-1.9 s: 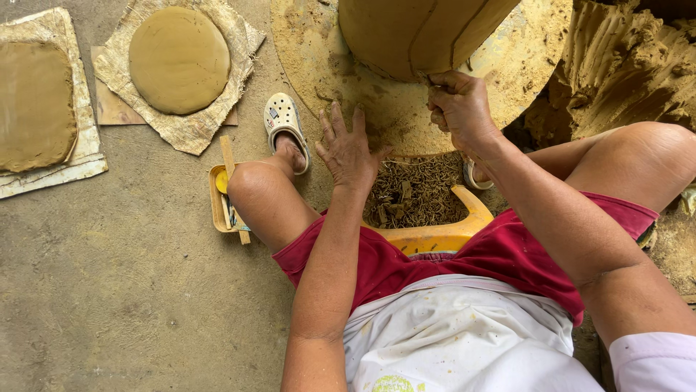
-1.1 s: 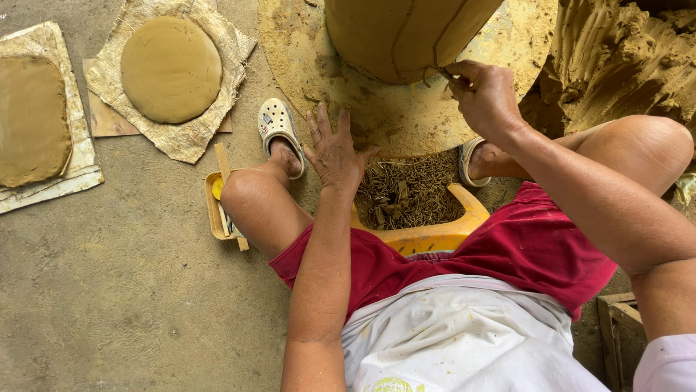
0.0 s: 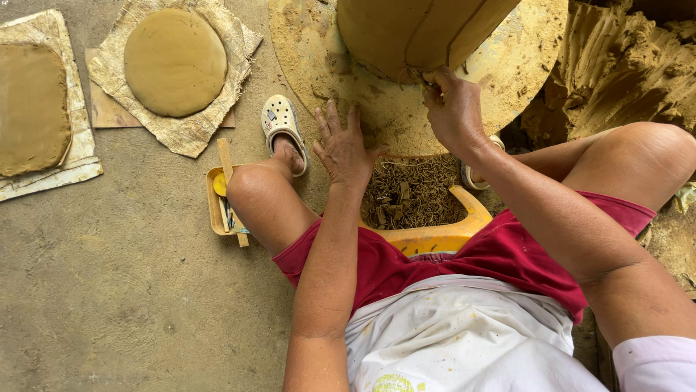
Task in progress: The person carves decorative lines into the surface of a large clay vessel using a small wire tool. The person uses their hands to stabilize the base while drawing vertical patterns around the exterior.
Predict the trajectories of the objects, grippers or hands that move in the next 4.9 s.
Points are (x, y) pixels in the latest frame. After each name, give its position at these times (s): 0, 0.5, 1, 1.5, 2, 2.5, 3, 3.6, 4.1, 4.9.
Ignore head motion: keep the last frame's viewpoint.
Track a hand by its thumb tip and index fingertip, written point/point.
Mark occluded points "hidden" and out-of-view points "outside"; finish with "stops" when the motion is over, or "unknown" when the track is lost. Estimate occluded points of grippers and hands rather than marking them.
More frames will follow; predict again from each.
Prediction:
small wire carving tool: (425, 78) (428, 76) (437, 73) (435, 75) (442, 72) (456, 65) (465, 62) (450, 52) (446, 41) (485, 34)
right hand: (431, 89)/(425, 81) (432, 84)/(428, 76) (442, 82)/(438, 71) (441, 85)/(436, 74) (451, 79)/(446, 71) (467, 71)/(461, 59) (475, 69)/(471, 62) (453, 64)/(454, 63) (455, 54)/(455, 56) (500, 46)/(500, 31)

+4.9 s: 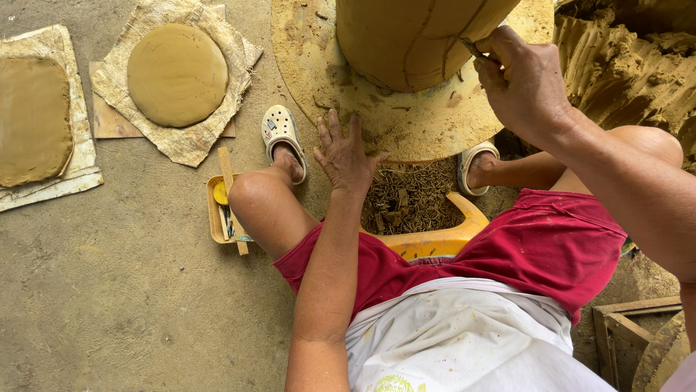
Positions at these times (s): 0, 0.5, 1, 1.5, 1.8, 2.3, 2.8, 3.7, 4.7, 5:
small wire carving tool: (472, 48) (440, 50) (443, 39) (472, 37) (480, 34) outside outside outside outside outside
right hand: (486, 59)/(485, 45) (452, 63)/(457, 63) (450, 56)/(455, 54) (482, 52)/(485, 44) (490, 53)/(493, 41) (464, 13)/(476, 9) (460, 11)/(477, 4) (511, 7)/outside outside (512, 21)/(516, 6)

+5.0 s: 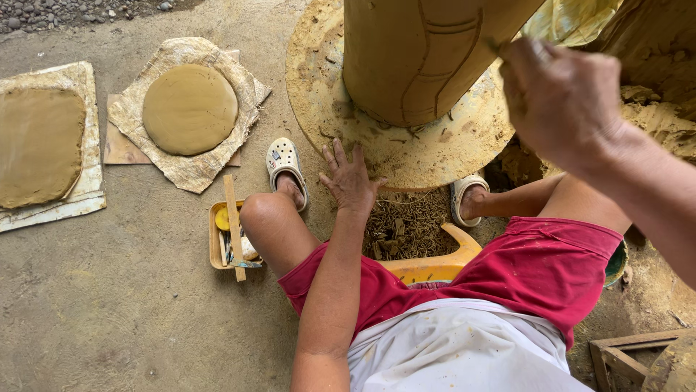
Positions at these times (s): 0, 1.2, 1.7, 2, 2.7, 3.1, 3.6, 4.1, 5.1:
small wire carving tool: (494, 46) (426, 180) (466, 154) (467, 128) (426, 130) (418, 134) (412, 130) stops
large clay vessel: (423, 56) (429, 54) (423, 61) (415, 65) (414, 81) stops
round pottery turntable: (408, 93) (419, 90) (417, 95) (413, 98) (413, 113) stops
left hand: (387, 182)/(356, 146) (418, 180)/(419, 169) (383, 187)/(382, 149) (378, 199)/(358, 141) (407, 204)/(393, 168) (408, 196)/(388, 158) (391, 197)/(384, 158) (391, 197)/(381, 159) (390, 190)/(373, 157)
right hand: (498, 73)/(501, 62) (430, 190)/(433, 183) (470, 163)/(471, 156) (474, 142)/(476, 136) (432, 142)/(433, 135) (424, 144)/(425, 138) (418, 140)/(417, 128) (414, 139)/(416, 130) (414, 135)/(416, 118)

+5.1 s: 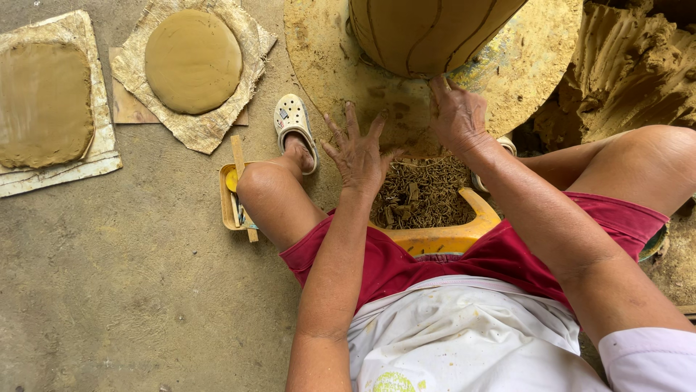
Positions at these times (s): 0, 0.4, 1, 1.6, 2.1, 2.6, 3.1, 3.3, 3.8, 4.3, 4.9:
small wire carving tool: (431, 81) (443, 77) (452, 73) (436, 84) (423, 74) (432, 74) (433, 74) (436, 74) (452, 72) (460, 68) (456, 43)
right hand: (432, 91)/(435, 70) (446, 89)/(449, 76) (463, 84)/(452, 60) (441, 95)/(443, 89) (425, 89)/(428, 76) (435, 91)/(431, 77) (435, 88)/(432, 74) (438, 87)/(434, 73) (460, 84)/(451, 68) (472, 81)/(463, 60) (462, 58)/(462, 39)

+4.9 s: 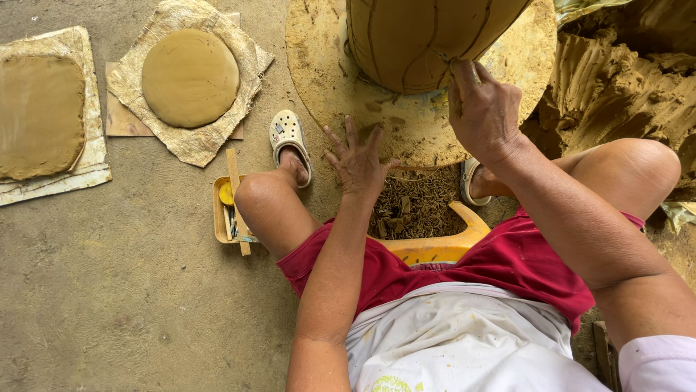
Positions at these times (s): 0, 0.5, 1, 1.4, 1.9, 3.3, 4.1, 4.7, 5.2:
small wire carving tool: (447, 60) (446, 55) (461, 56) (476, 52) (453, 57) (488, 45) (459, 6) outside outside
right hand: (452, 73)/(452, 57) (449, 70)/(452, 55) (469, 73)/(469, 61) (483, 65)/(486, 58) (459, 73)/(462, 64) (492, 61)/(497, 49) (463, 30)/(472, 20) (463, 27)/(474, 21) (507, 26)/(517, 23)

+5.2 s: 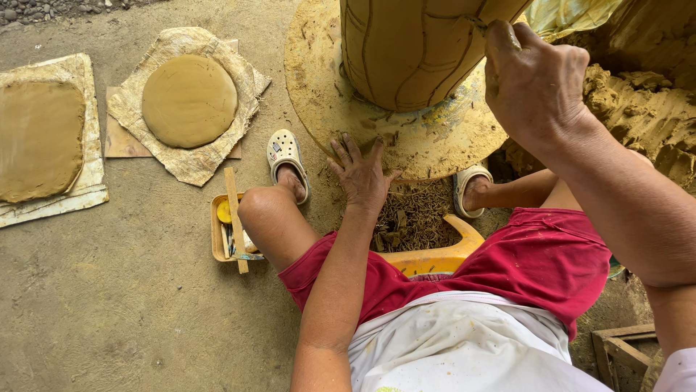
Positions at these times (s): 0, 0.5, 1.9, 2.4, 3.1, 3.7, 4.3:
small wire carving tool: (480, 24) (500, 19) (494, 16) (460, 98) (415, 159) (433, 96) (416, 85)
left hand: (400, 174)/(379, 138) (402, 174)/(381, 137) (395, 174)/(376, 139) (393, 162)/(360, 120) (396, 153)/(394, 148) (397, 169)/(364, 140) (389, 167)/(352, 137)
right hand: (491, 49)/(500, 46) (506, 46)/(517, 41) (499, 41)/(507, 16) (467, 106)/(472, 102) (423, 168)/(428, 163) (437, 106)/(440, 100) (420, 98)/(424, 89)

